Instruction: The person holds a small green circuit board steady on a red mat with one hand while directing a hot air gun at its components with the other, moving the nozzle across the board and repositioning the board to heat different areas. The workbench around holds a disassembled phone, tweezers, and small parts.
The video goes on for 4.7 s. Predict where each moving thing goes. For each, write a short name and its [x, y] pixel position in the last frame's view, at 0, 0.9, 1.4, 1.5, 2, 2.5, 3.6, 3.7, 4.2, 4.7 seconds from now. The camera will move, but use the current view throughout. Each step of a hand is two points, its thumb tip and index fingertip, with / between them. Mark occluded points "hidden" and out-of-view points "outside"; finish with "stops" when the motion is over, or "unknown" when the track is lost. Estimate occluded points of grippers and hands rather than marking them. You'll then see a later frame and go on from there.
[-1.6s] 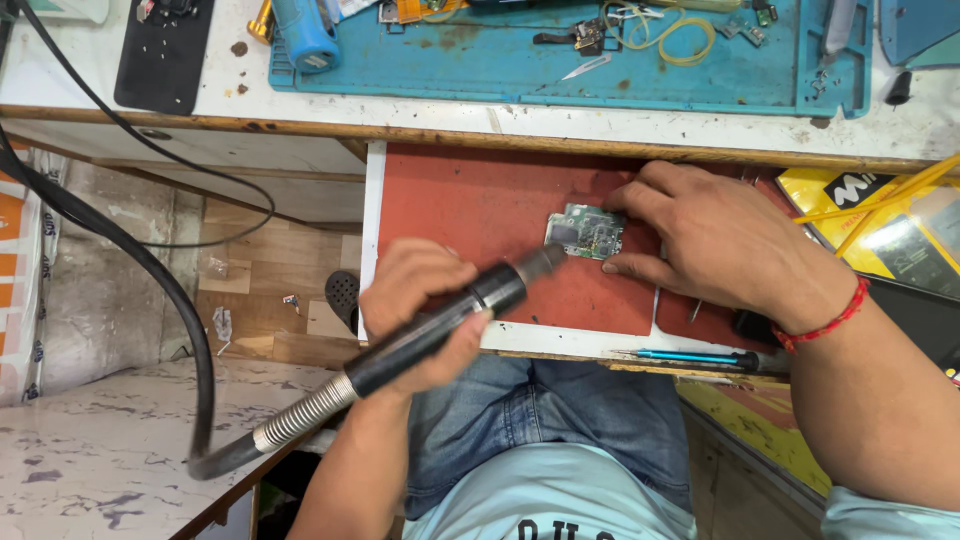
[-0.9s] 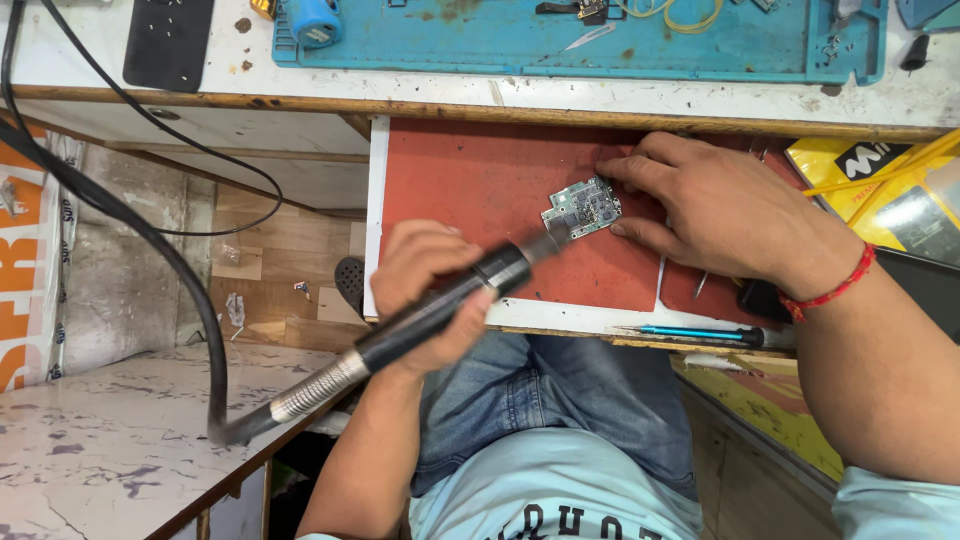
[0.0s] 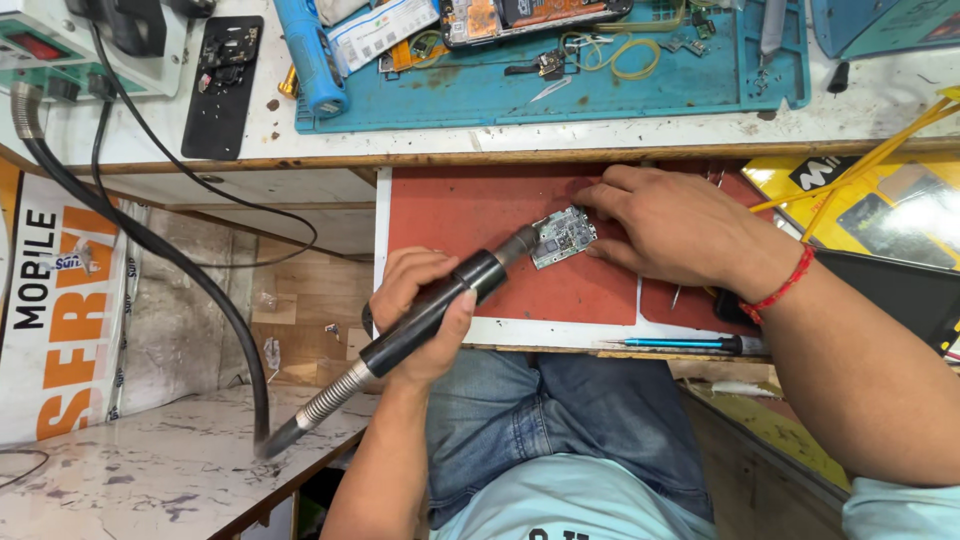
black hot air gun: [432, 315] [453, 337] [458, 337] [445, 325] [448, 320] [444, 319] [460, 323] [448, 311] [444, 319] [440, 324]
small green circuit board: [561, 237] [563, 246] [565, 250] [567, 249] [577, 248] [577, 250] [568, 241] stops
left hand: [475, 295]/[453, 265] [498, 318]/[472, 282] [503, 321]/[478, 282] [493, 305]/[465, 270] [506, 309]/[478, 269] [493, 294]/[463, 263] [503, 309]/[483, 276] [488, 288]/[464, 261] [482, 293]/[464, 270] [479, 294]/[461, 274]
right hand: [599, 250]/[576, 197] [602, 265]/[583, 208] [606, 264]/[587, 207] [611, 266]/[591, 208] [626, 262]/[598, 204] [624, 266]/[598, 208] [605, 257]/[573, 199] [603, 259]/[578, 200] [604, 258]/[584, 203] [606, 259]/[588, 205]

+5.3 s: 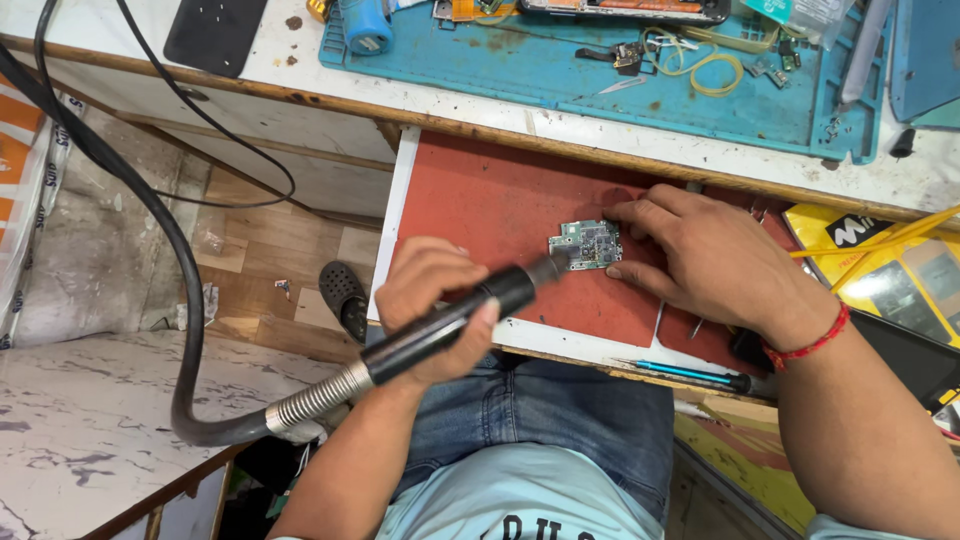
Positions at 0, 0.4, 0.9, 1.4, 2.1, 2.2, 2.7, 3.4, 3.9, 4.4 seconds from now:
black hot air gun: [447, 326] [454, 335] [453, 328] [446, 314] [466, 324] [461, 315] [460, 316] [449, 321] [457, 316] [464, 323]
left hand: [494, 304]/[477, 274] [501, 315]/[483, 284] [502, 306]/[480, 274] [498, 292]/[474, 259] [520, 311]/[497, 268] [516, 307]/[492, 265] [513, 306]/[494, 264] [503, 303]/[480, 270] [512, 300]/[490, 263] [514, 312]/[492, 271]

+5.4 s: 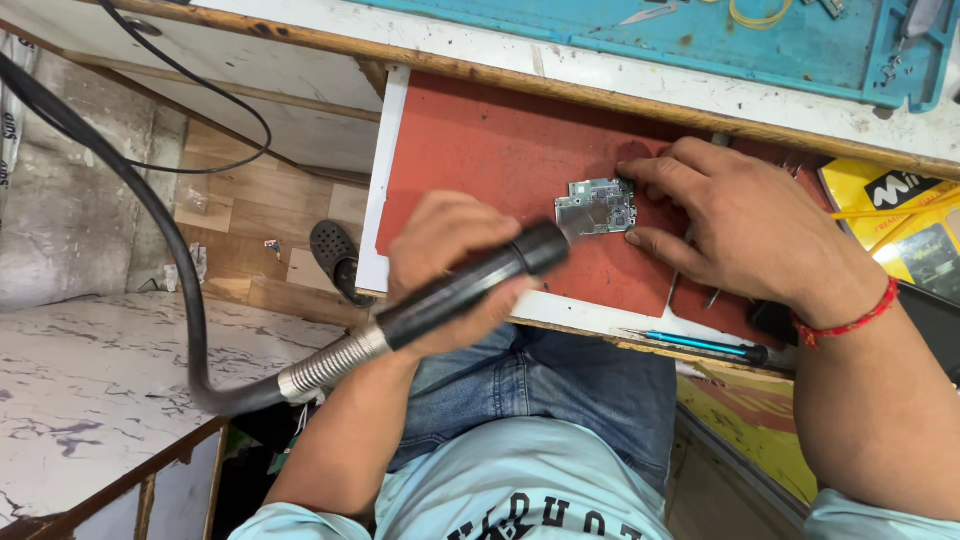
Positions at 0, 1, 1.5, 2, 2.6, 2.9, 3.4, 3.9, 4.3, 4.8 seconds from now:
black hot air gun: [473, 287] [462, 274] [461, 278] [454, 292] [458, 281] [465, 295] [455, 311] [436, 294] [480, 284] [476, 281]
left hand: [532, 285]/[512, 230] [522, 263]/[497, 222] [523, 268]/[499, 222] [508, 277]/[489, 234] [515, 260]/[484, 221] [521, 285]/[500, 240] [508, 287]/[483, 252] [484, 258]/[460, 229] [534, 277]/[508, 228] [530, 271]/[506, 225]

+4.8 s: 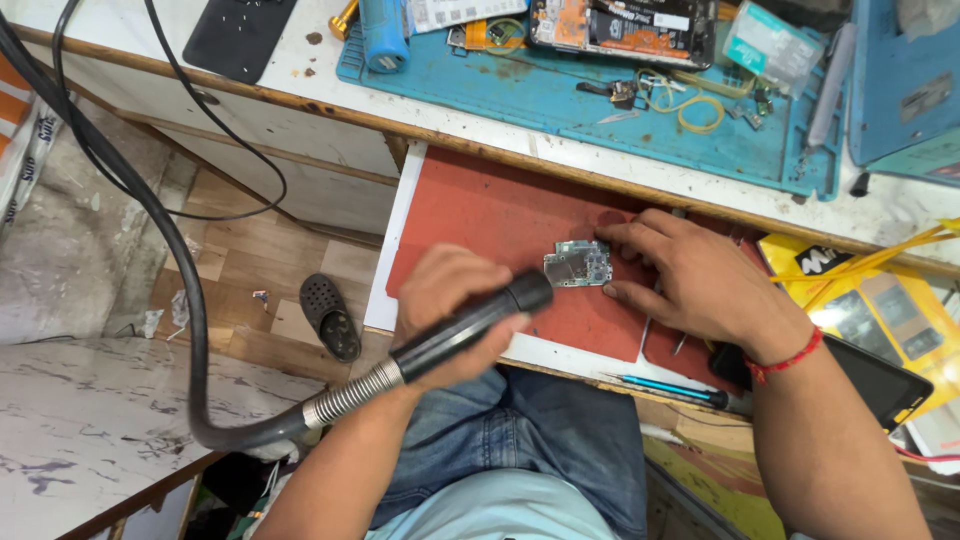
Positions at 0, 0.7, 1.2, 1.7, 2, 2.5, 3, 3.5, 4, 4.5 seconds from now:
black hot air gun: [471, 327] [452, 337] [456, 351] [459, 353] [470, 342] [463, 340] [466, 341] [475, 348] [463, 344] [463, 337]
left hand: [520, 320]/[500, 278] [498, 326]/[484, 295] [505, 336]/[487, 303] [508, 338]/[488, 302] [519, 334]/[499, 288] [513, 328]/[494, 282] [513, 334]/[495, 286] [524, 347]/[507, 299] [512, 337]/[497, 293] [513, 321]/[491, 282]

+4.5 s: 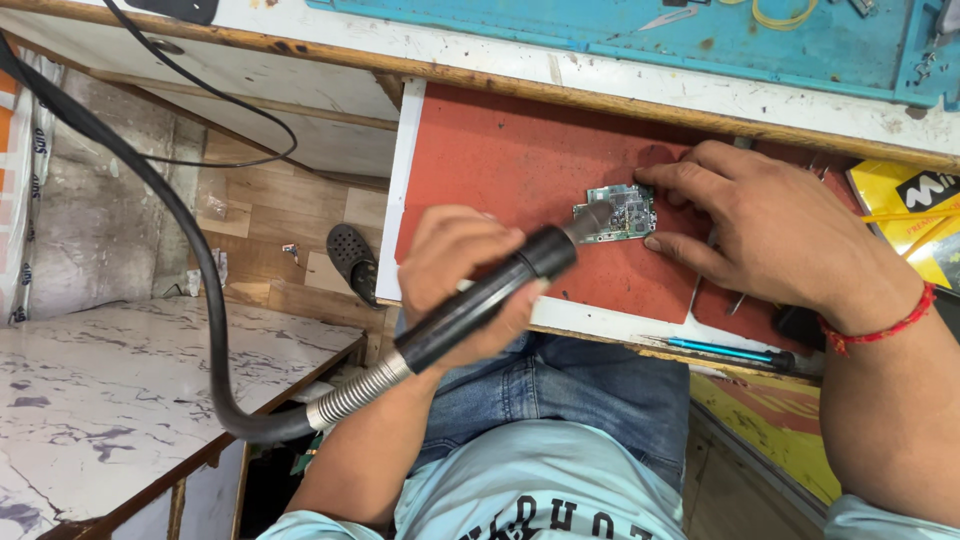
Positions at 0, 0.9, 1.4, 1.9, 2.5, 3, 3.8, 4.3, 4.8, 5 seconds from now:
black hot air gun: [485, 300] [500, 304] [499, 309] [483, 322] [471, 327] [480, 320] [486, 311] [482, 303] [478, 300] [509, 308]
left hand: [540, 280]/[513, 237] [557, 299]/[535, 246] [553, 306]/[535, 255] [534, 309]/[514, 265] [523, 309]/[503, 269] [532, 306]/[512, 267] [543, 300]/[518, 254] [537, 284]/[510, 237] [534, 275]/[506, 236] [561, 302]/[537, 253]

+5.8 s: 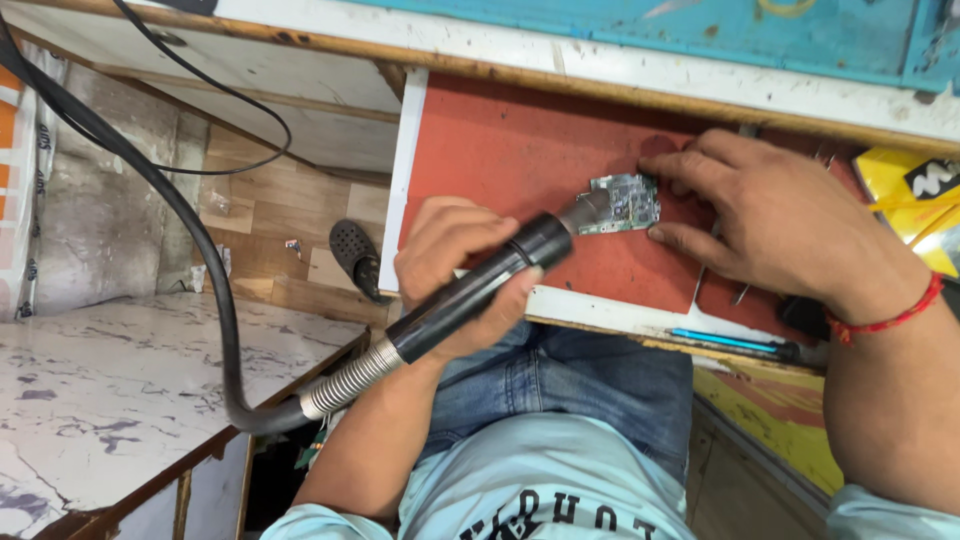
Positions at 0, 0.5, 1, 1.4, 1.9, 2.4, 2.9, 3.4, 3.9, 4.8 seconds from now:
black hot air gun: [478, 289] [472, 280] [466, 273] [496, 294] [495, 298] [500, 301] [497, 303] [489, 303] [484, 300] [471, 250]
small green circuit board: [619, 204] [620, 204] [618, 204] [617, 203] [619, 203] [618, 203] [618, 203] [618, 203] [617, 204] [607, 174]
left hand: [540, 270]/[510, 228] [530, 264]/[501, 224] [522, 255]/[493, 216] [551, 280]/[526, 236] [548, 286]/[525, 240] [554, 292]/[532, 246] [552, 295]/[528, 247] [544, 291]/[520, 248] [539, 282]/[514, 237] [518, 230]/[503, 205]
right hand: [662, 234]/[651, 160] [668, 239]/[657, 166] [665, 236]/[650, 165] [662, 237]/[648, 165] [662, 235]/[648, 162] [664, 236]/[650, 164] [666, 236]/[649, 163] [663, 235]/[648, 161] [660, 236]/[648, 162] [649, 201]/[630, 136]

